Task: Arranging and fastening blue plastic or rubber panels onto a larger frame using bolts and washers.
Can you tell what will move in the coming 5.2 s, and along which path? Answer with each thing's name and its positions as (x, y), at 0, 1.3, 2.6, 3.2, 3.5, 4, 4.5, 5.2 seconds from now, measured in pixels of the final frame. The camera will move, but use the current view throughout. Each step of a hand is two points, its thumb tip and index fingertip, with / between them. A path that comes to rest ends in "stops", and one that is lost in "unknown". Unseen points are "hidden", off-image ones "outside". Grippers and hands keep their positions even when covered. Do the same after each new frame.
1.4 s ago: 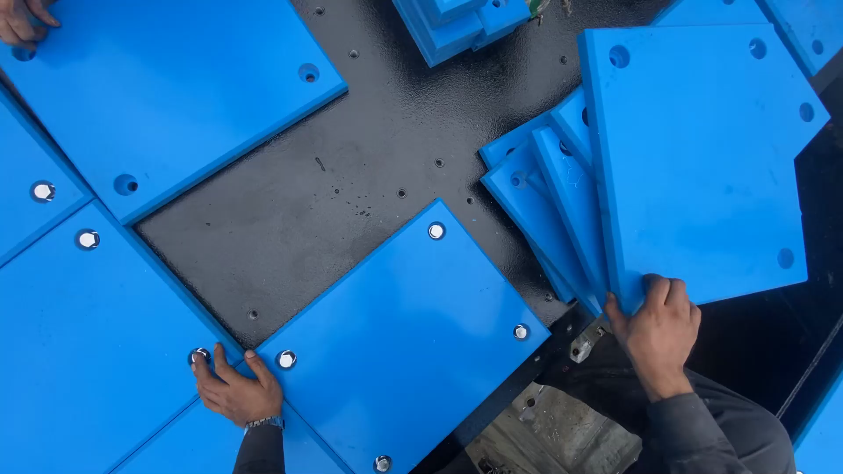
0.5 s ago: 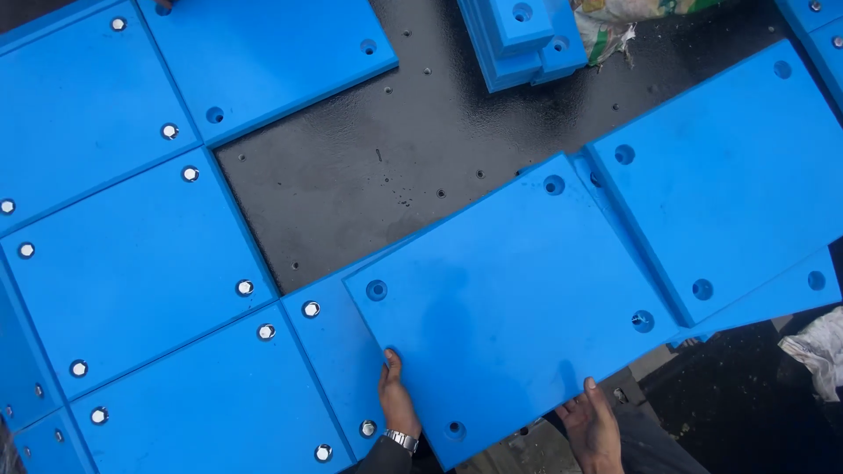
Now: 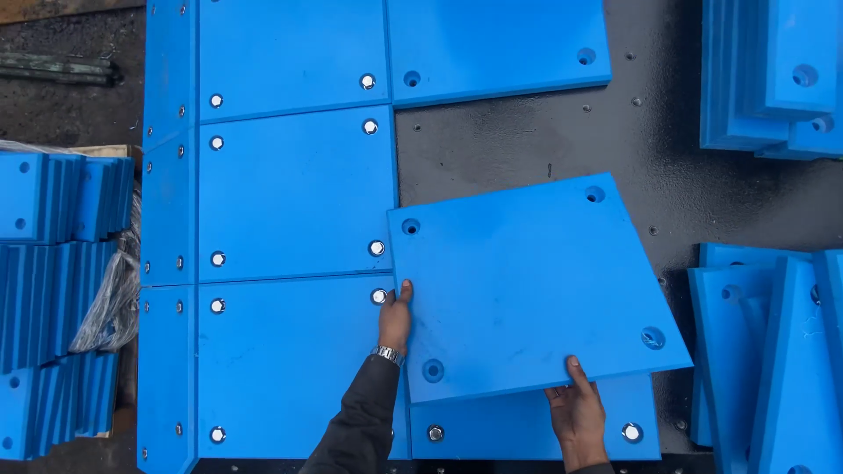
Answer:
blue panel with four holes: (527, 287) (508, 173) (519, 156) (514, 153) (518, 156) (497, 158) stops
thin blue plastic shaving: (652, 338) (607, 229) hidden hidden hidden (599, 231) (586, 218) (589, 224)
left hand: (408, 279)/(396, 286) (433, 266)/(417, 243) (421, 252)/(419, 229) (420, 249)/(419, 226) (422, 250)/(420, 227) (412, 254)/(412, 235) (406, 259)/(403, 242) (406, 259)/(403, 242)
right hand: (571, 360)/(576, 349) (598, 266)/(649, 247) (633, 254)/(648, 258) (637, 256)/(651, 260) (638, 256)/(649, 260) (605, 235)/(623, 248) (587, 216)/(595, 210) (589, 224)/(595, 222)

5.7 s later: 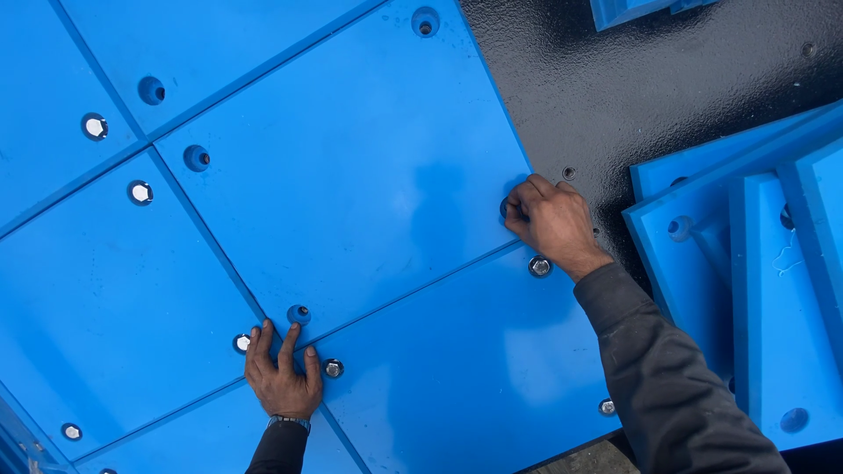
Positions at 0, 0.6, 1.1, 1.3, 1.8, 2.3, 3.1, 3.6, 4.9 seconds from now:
blue panel with four holes: (353, 175) (353, 175) (353, 175) (353, 175) (356, 181) (362, 189) (377, 170) (385, 158) (383, 149)
left hand: (310, 348)/(296, 327) (310, 347)/(295, 326) (308, 345)/(293, 324) (307, 342)/(293, 321) (308, 351)/(295, 327) (315, 354)/(305, 335) (301, 342)/(287, 316) (297, 343)/(279, 316) (289, 338)/(275, 311)
right hand: (511, 213)/(520, 206) (511, 201)/(518, 200) (541, 277)/(540, 276) (533, 325)/(525, 315) (513, 207)/(540, 199) (517, 212)/(544, 200) (537, 204)/(557, 206) (557, 200)/(574, 195) (558, 201)/(571, 200)

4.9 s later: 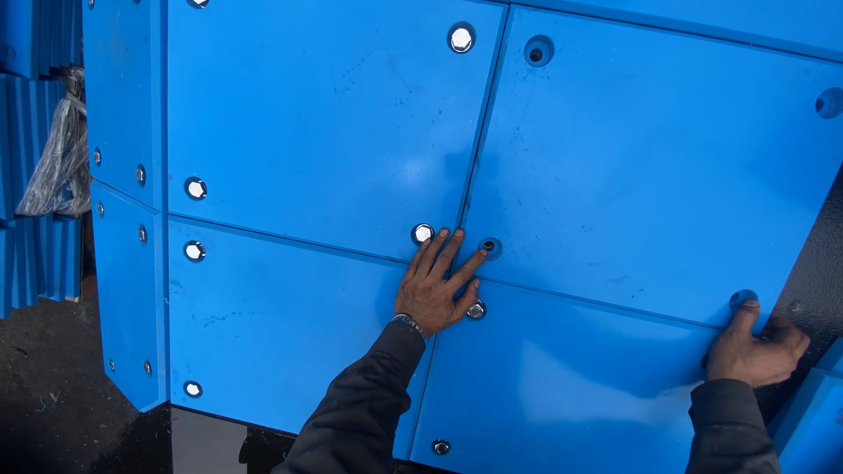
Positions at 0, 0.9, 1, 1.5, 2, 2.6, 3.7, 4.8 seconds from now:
blue panel with four holes: (648, 178) (639, 179) (628, 179) (619, 179) (635, 195) stops
left hand: (476, 282)/(484, 253) (477, 279)/(488, 252) (478, 282)/(490, 257) (477, 295)/(479, 270) (480, 301)/(481, 276) outside outside outside
right hand: (749, 324)/(760, 330) (747, 303)/(768, 316) (748, 300)/(766, 310) (749, 299)/(765, 304) (755, 301)/(772, 302) (759, 388)/(787, 377) (730, 385)/(777, 374) (729, 389)/(764, 373)

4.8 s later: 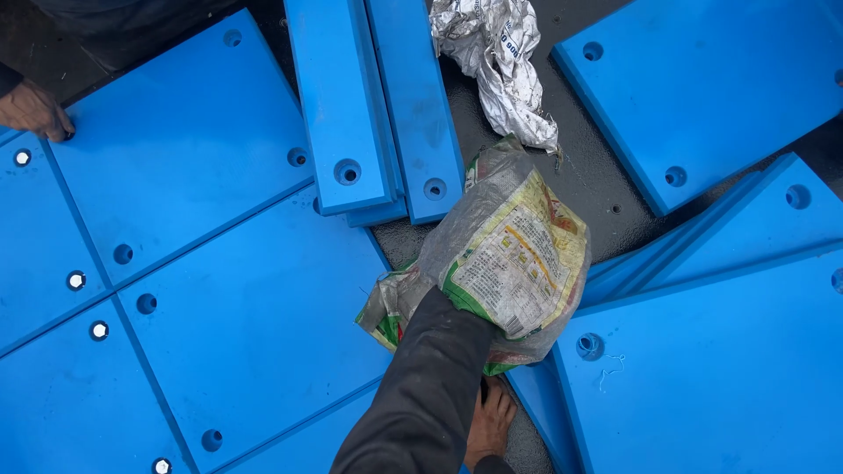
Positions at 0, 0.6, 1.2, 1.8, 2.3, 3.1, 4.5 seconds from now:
green and white woven sack: (490, 261) (508, 281) (515, 291) stops
crumpled silver foil bag: (498, 63) (498, 63) hidden hidden hidden (496, 50) (530, 93)
bunch of steel washers: hidden hidden (360, 390) (243, 308) (278, 306) stops
left hand: (505, 258)/(538, 252) (503, 258)/(551, 255) (336, 364)/(366, 345) (257, 309)/(252, 290) (264, 323)/(234, 298) (400, 350)/(377, 324) (387, 370)/(387, 353)
right hand: (470, 403)/(482, 374) (483, 436)/(508, 412) (438, 380)/(462, 359) (437, 381)/(467, 358) (449, 386)/(480, 364) (517, 112)/(527, 94) (538, 125)/(553, 79)

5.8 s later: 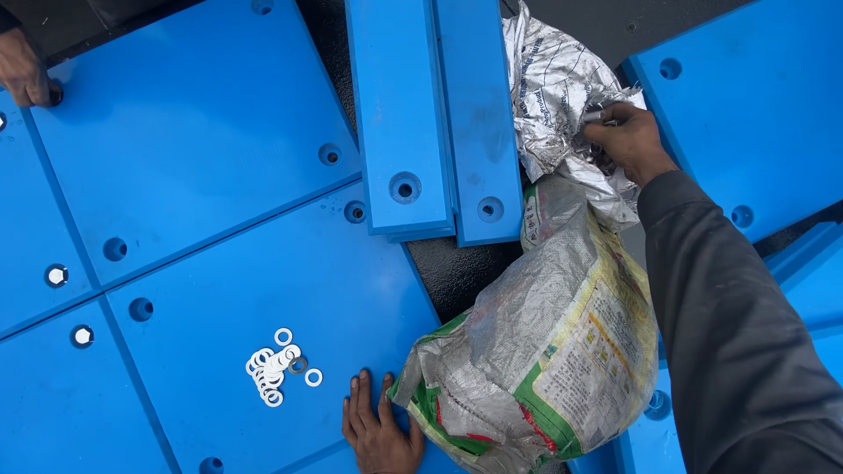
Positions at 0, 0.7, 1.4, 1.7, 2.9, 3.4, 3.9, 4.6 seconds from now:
handful of steel hex bolts: (597, 129) (564, 230) (314, 277) (282, 289) stops
steel hex bolt: hidden hidden hidden hidden hidden (619, 123) (656, 369) (306, 425)
steel hex bolt: hidden hidden hidden hidden hidden (608, 143) (633, 413) (304, 433)
left hand: (411, 405)/(384, 375) (412, 393)/(390, 363) (408, 396)/(388, 362) (406, 396)/(388, 364) (404, 396)/(382, 369) (404, 395)/(379, 370) (397, 406)/(374, 378) (256, 435)/(225, 406)
right hand: (586, 130)/(592, 116) (569, 209)/(571, 222) (309, 315)/(292, 283) (329, 314)/(309, 280) (588, 150)/(589, 132) (615, 130)/(623, 118) (630, 433)/(617, 377) (302, 443)/(314, 421)

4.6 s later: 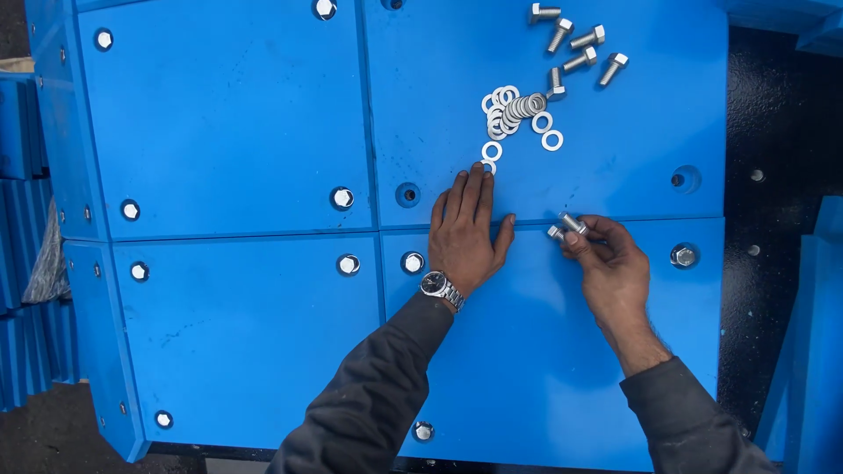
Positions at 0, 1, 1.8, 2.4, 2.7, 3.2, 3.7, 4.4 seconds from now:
steel hex bolt: (573, 224) (384, 202) (403, 213) (408, 213) (411, 203) (416, 200) (409, 200) (418, 208)
steel hex bolt: (558, 236) hidden (517, 248) stops
left hand: (510, 218)/(489, 173) (348, 266)/(336, 249) (407, 215)/(400, 211) (409, 212)/(405, 203) (405, 225)/(413, 206) (417, 209)/(407, 201) (401, 214)/(415, 201) (414, 215)/(413, 205)
right hand: (569, 239)/(577, 225) (393, 205)/(390, 191) (563, 361)/(575, 338) (552, 332)/(562, 310) (552, 331)/(559, 310) (556, 351)/(568, 326) (551, 350)/(564, 320) (558, 371)/(574, 348)

